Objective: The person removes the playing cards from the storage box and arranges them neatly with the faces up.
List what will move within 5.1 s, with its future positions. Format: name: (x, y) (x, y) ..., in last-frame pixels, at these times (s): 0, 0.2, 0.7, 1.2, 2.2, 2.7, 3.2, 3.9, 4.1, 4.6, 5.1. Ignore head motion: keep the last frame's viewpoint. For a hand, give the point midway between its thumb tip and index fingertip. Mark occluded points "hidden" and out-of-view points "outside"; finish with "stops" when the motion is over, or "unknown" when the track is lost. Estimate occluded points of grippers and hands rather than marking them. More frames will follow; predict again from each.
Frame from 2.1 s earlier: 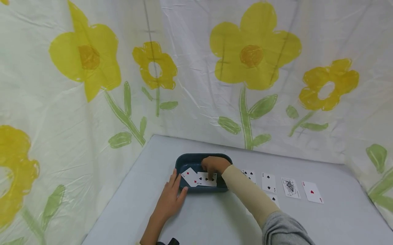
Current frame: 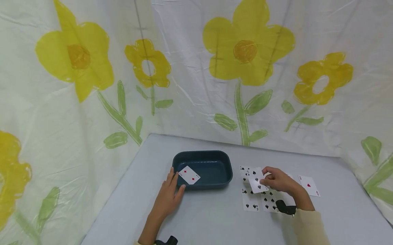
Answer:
three of spades playing card: (258, 183) (265, 185) (279, 196) (290, 202) (296, 207) stops
right hand: (258, 180) (265, 185) (281, 196) (291, 202) (297, 207) (297, 207) (296, 207) (296, 206) (295, 201) (271, 178) (243, 165)

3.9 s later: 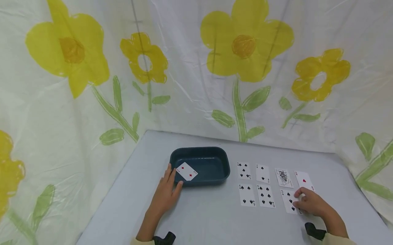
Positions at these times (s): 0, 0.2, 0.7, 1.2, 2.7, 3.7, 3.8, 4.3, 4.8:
right hand: (292, 202) (290, 197) (268, 174) (241, 161) (190, 157) (180, 168) (181, 169) (184, 170) (183, 167)

